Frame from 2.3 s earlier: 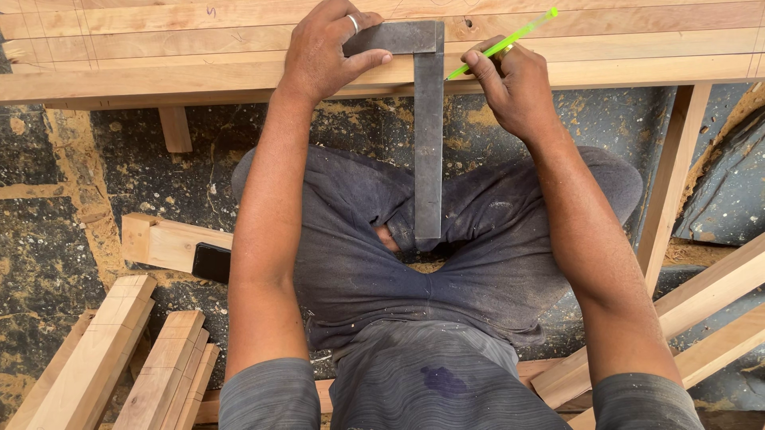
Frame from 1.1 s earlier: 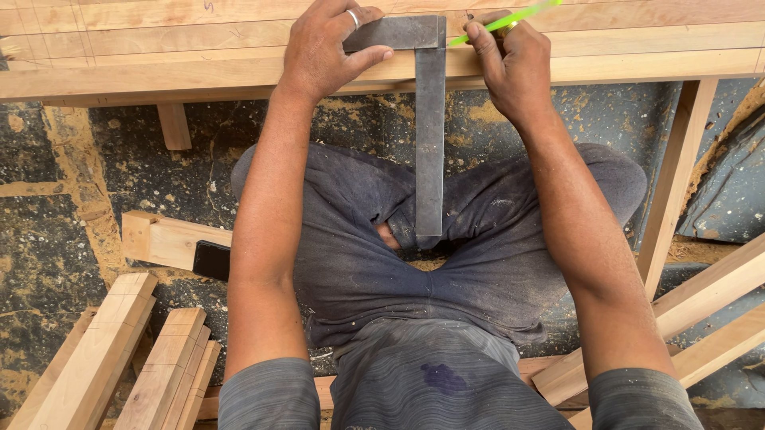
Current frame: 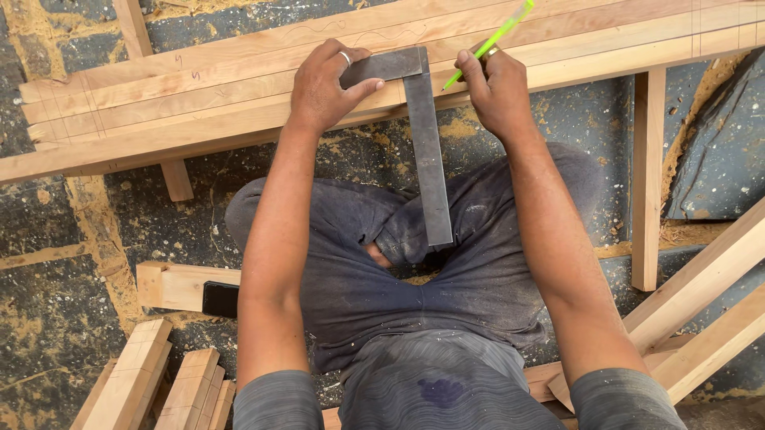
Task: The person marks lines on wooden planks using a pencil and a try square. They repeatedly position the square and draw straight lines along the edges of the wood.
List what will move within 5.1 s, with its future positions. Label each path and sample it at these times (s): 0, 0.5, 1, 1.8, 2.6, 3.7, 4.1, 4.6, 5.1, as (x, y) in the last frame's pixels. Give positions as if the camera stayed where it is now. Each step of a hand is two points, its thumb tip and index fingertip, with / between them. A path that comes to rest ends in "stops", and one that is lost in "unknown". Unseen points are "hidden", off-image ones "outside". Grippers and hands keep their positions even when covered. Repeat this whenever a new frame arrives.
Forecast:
steel try square: (422, 111) (425, 108) (426, 108) (425, 107) (426, 105) (429, 100) (435, 99) (432, 97) (417, 79)
neon green pen: (489, 44) (477, 49) (472, 53) (469, 55) (467, 40) (494, 47) (490, 49) (493, 52) (541, 15)
left hand: (380, 85)/(362, 55) (381, 88)/(368, 52) (383, 88)/(370, 53) (381, 88)/(367, 55) (380, 87)/(366, 53) (385, 79)/(370, 46) (389, 81)/(375, 44) (387, 76)/(368, 45) (366, 81)/(322, 50)
right hand: (462, 53)/(463, 64) (454, 58)/(464, 72) (452, 60)/(462, 74) (450, 60)/(462, 74) (446, 44)/(453, 48) (472, 48)/(468, 63) (467, 49)/(466, 63) (473, 46)/(467, 61) (529, 9)/(524, 4)

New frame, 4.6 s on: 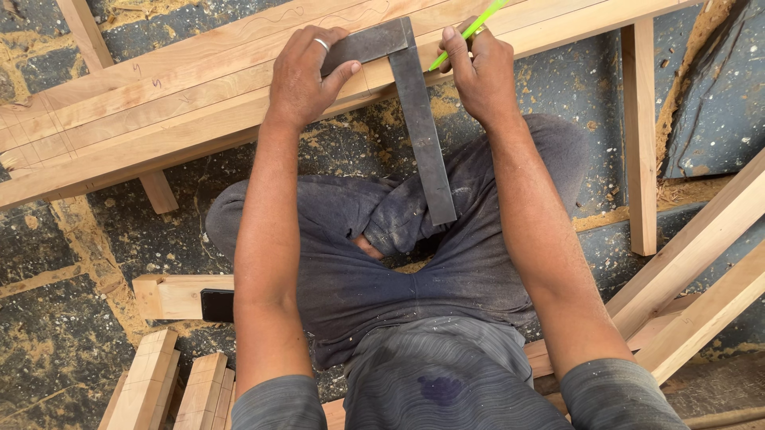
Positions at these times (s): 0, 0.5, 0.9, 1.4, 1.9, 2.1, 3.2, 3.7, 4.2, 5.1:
steel try square: (411, 85) (390, 67) (374, 247) (389, 256) (375, 253) (377, 249) (391, 253) (394, 247) (415, 247) (216, 69)
neon green pen: (469, 32) outside (426, 24) (309, 68) (262, 43) (254, 47) hidden (347, 20) outside outside
long wooden plank with angled end: (203, 127) (203, 127) (203, 127) (99, 156) (93, 121) (70, 128) (286, 36) (290, 33) (385, 27) (256, 75)
left hand: (362, 66)/(341, 35) (337, 72)/(291, 43) (347, 276)/(316, 265) (373, 298)/(347, 286) (374, 287)/(347, 274) (376, 291)/(347, 277) (381, 295)/(349, 279) (386, 277)/(362, 264) (392, 253)/(373, 239) (248, 99)/(273, 107)
right hand: (447, 28)/(443, 44) outside (475, 31)/(457, 15) (296, 113)/(288, 55) (254, 95)/(240, 21) (258, 112)/(232, 23) (382, 68)/outside (341, 84)/(332, 0) (459, 43)/outside outside

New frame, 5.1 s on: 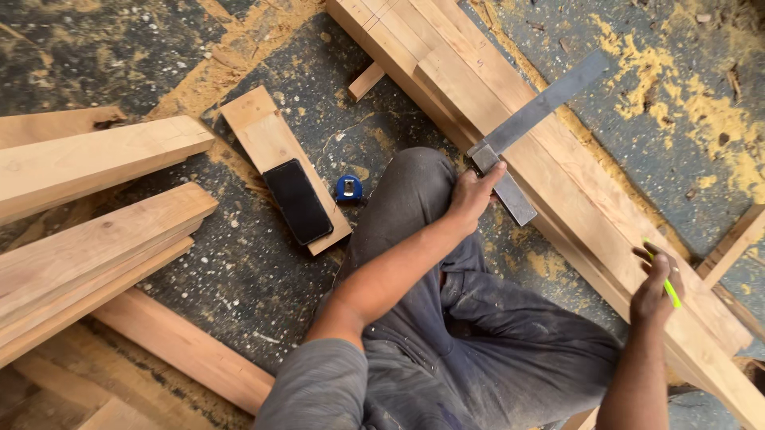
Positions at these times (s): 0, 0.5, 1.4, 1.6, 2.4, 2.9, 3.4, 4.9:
steel try square: (512, 134) (484, 110) (474, 121) (474, 121) (477, 123) (473, 129) (471, 132) (487, 125)
neon green pen: (663, 276) (558, 125) (557, 135) (557, 135) (512, 100) (499, 89) (494, 94) (572, 121)
left hand: (503, 164)/(493, 179) (481, 138)/(484, 161) (474, 139)/(481, 146) (475, 138)/(480, 145) (480, 138)/(478, 143) (482, 140)/(477, 146) (481, 141)/(476, 146) (491, 150)/(499, 176)
right hand: (660, 255)/(649, 246) (548, 118)/(549, 113) (544, 129)/(543, 127) (544, 129)/(543, 126) (488, 106)/(488, 107) (472, 102)/(476, 105) (474, 103)/(476, 107) (559, 117)/(554, 122)

